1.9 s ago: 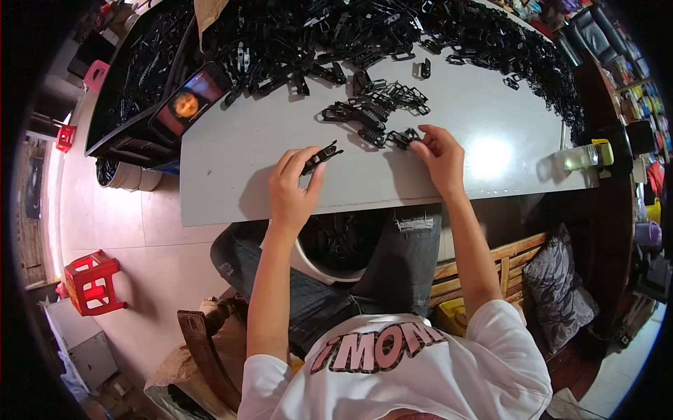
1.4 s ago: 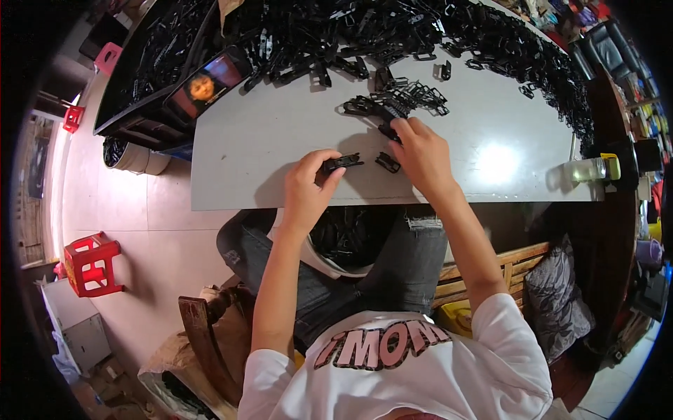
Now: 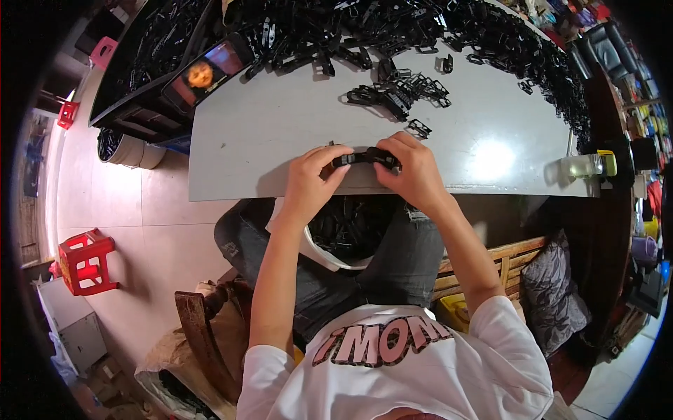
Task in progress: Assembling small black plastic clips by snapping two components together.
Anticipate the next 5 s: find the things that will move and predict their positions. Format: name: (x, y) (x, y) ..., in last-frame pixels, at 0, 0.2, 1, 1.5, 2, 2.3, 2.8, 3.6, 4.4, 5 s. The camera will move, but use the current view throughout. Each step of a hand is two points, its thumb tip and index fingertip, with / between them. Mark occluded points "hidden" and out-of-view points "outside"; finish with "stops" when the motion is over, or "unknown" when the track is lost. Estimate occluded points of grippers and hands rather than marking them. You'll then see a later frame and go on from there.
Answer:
black forked clip base: (352, 159) (345, 159) (367, 156) (333, 167) hidden hidden hidden hidden hidden hidden
small dark clip insert: (417, 128) (417, 128) (417, 128) (424, 131) (381, 153) (373, 158) (373, 158) hidden hidden hidden
black forked clip base: hidden hidden hidden hidden (325, 58) (313, 73) (296, 116) (326, 159) (336, 214) hidden
black slotted clip frame: hidden hidden hidden hidden hidden hidden (404, 107) (355, 160) hidden hidden
black forked clip base: hidden hidden hidden hidden hidden (275, 72) (275, 72) (275, 72) (275, 72) (284, 84)
left hand: (343, 168)/(347, 149) (346, 167)/(349, 146) (357, 160)/(360, 144) (336, 152)/(336, 153) (320, 82)/(329, 66) (317, 88)/(314, 77) (302, 113)/(289, 102) (331, 156)/(328, 141) (348, 213)/(346, 198) (275, 93)/(282, 72)
right hand: (381, 162)/(382, 142) (371, 169)/(366, 147) (369, 173)/(373, 167) (419, 137)/(425, 122) (381, 163)/(382, 146) (355, 128)/(363, 116) (404, 118)/(406, 100) (362, 171)/(362, 151) (352, 174)/(333, 152) (446, 112)/(442, 99)

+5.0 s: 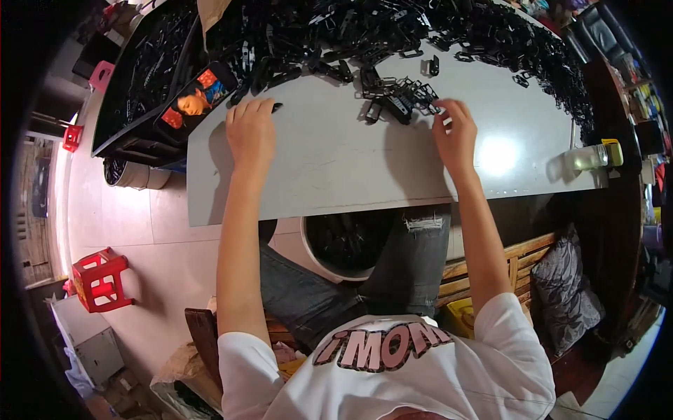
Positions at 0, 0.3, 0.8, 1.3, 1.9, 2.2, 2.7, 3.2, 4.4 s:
black forked clip base: (269, 107) (295, 124) (334, 160) (333, 173) (341, 173) (339, 178) (336, 176) (328, 177) hidden
small dark clip insert: (434, 108) (450, 113) (382, 148) (382, 148) (382, 148) hidden hidden hidden hidden
black slotted clip frame: hidden hidden hidden (426, 127) (415, 148) (386, 147) (362, 170) hidden hidden
left hand: (262, 116)/(268, 95) (290, 135)/(293, 119) (338, 166)/(338, 152) (337, 178)/(337, 163) (337, 180)/(337, 164) (340, 183)/(340, 164) (340, 182)/(342, 163) (344, 182)/(342, 161) (333, 163)/(336, 158)
right hand: (436, 118)/(431, 106) (443, 114)/(445, 103) (400, 151)/(382, 137) (425, 128)/(416, 116) (409, 149)/(419, 139) (385, 150)/(395, 139) (363, 178)/(358, 160) (359, 186)/(346, 166) (447, 109)/(446, 108)

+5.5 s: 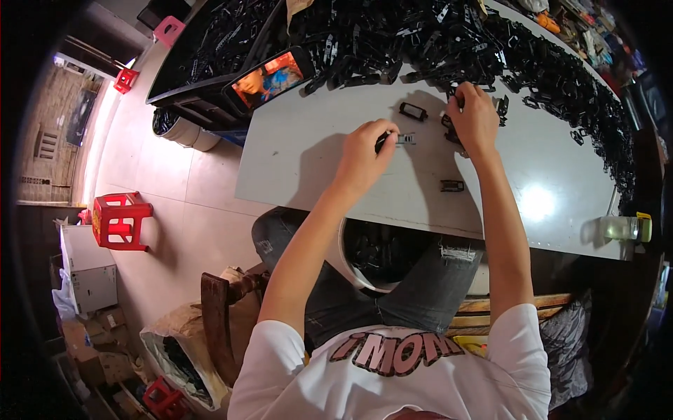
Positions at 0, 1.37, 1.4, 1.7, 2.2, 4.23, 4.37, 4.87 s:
black forked clip base: (392, 140) (394, 193) (394, 194) (393, 193) (391, 198) (382, 196) (384, 194) hidden
black slotted clip frame: (460, 100) (422, 197) (422, 197) hidden hidden hidden hidden hidden
black slotted clip frame: hidden hidden hidden hidden hidden (477, 143) (487, 149) (483, 158)
left hand: (394, 136)/(393, 130) (405, 201)/(407, 184) (406, 201)/(406, 184) (406, 199)/(405, 177) (398, 199)/(401, 183) (392, 198)/(396, 191) (397, 197)/(398, 190) (372, 100)/(372, 86)
right hand: (453, 98)/(459, 97) (423, 207)/(417, 186) (423, 208)/(417, 186) (413, 210)/(406, 188) (408, 211)/(417, 206) (481, 146)/(476, 137) (486, 150)/(481, 140) (489, 163)/(490, 151)

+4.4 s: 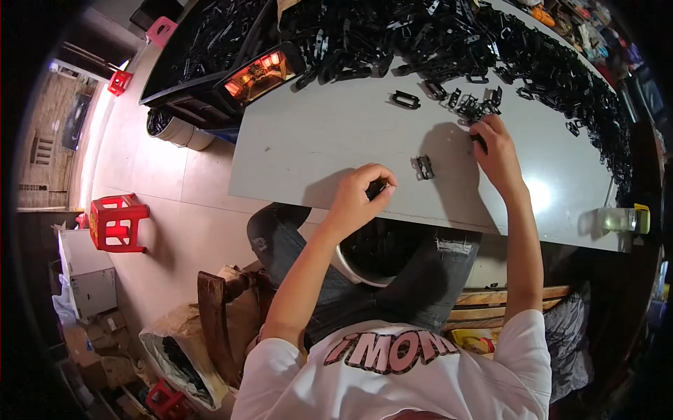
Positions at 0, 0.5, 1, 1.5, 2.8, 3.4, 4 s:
small dark clip insert: (423, 167) (423, 167) (423, 167) (423, 167) (423, 167) (414, 180) hidden
black slotted clip frame: (480, 141) (475, 150) (476, 147) (470, 141) (449, 184) (421, 179) (414, 192)
black forked clip base: hidden (350, 71) (363, 93) (381, 179) (386, 191) stops
left hand: (388, 191)/(389, 184) (362, 95)/(361, 80) (353, 101)/(353, 85) (386, 182)/(386, 163) (386, 193)/(389, 177) (388, 194)/(388, 174) (395, 193)/(398, 178)
right hand: (478, 142)/(473, 132) (482, 155)/(482, 142) (487, 158)/(490, 144) (469, 151)/(472, 143) (444, 182)/(454, 177) (417, 182)/(424, 168) (413, 203)/(410, 182)

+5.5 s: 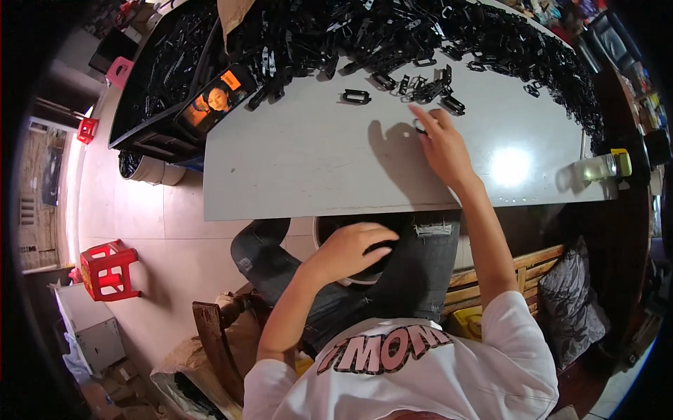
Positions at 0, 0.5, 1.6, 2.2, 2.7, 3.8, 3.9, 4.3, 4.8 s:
black slotted clip frame: (421, 127) (444, 142) (443, 147) (442, 145) (443, 147) (403, 150) (403, 150) (404, 157) (397, 170)
black forked clip base: hidden hidden hidden hidden hidden (291, 78) (303, 85) (326, 101) (331, 105)
left hand: (383, 247)/(390, 231) (401, 100)/(405, 93) (380, 144)/(380, 140) (375, 148)/(386, 144) (406, 144)/(400, 137) (292, 92)/(284, 73) (300, 100)/(294, 84) (336, 126)/(333, 114) (375, 165)/(373, 162)
right hand: (428, 135)/(416, 110) (443, 145)/(447, 132) (440, 146)/(442, 140) (440, 145)/(442, 139) (440, 147)/(443, 138) (402, 154)/(404, 137) (402, 153)/(404, 137) (409, 161)/(409, 144) (398, 177)/(398, 159)

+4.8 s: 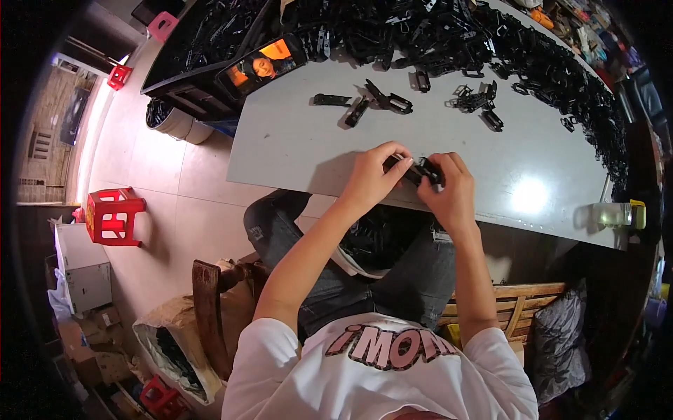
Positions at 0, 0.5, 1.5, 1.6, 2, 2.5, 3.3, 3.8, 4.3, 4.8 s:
black forked clip base: (405, 168) (406, 170) (400, 181) (394, 184) (366, 152) hidden hidden hidden hidden hidden
black forked clip base: (356, 111) (356, 111) (356, 111) (356, 111) (356, 111) (362, 133) (380, 168) (379, 180) (424, 199) (424, 199)
black forked clip base: hidden hidden (466, 96) (463, 107) (447, 152) (447, 165) (447, 165) (447, 165) (440, 164) (433, 173)
black slotted clip frame: (491, 120) (491, 120) (491, 120) (491, 120) (491, 120) (497, 122) (482, 139) (471, 152) (456, 168) (456, 168)
left hand: (410, 161)/(408, 158) (407, 162)/(409, 158) (405, 167)/(404, 171) (403, 169)/(402, 172) (378, 147)/(379, 135) (355, 138)/(352, 125) (373, 160)/(373, 162) (382, 165)/(380, 164) (438, 174)/(436, 157) (438, 184)/(440, 167)
right hand: (429, 178)/(433, 161) (423, 183)/(421, 162) (464, 110)/(458, 98) (466, 104)/(464, 95) (462, 138)/(456, 146) (493, 127)/(499, 113) (463, 171)/(452, 155) (467, 167)/(465, 149) (454, 173)/(452, 156) (454, 176)/(458, 159)

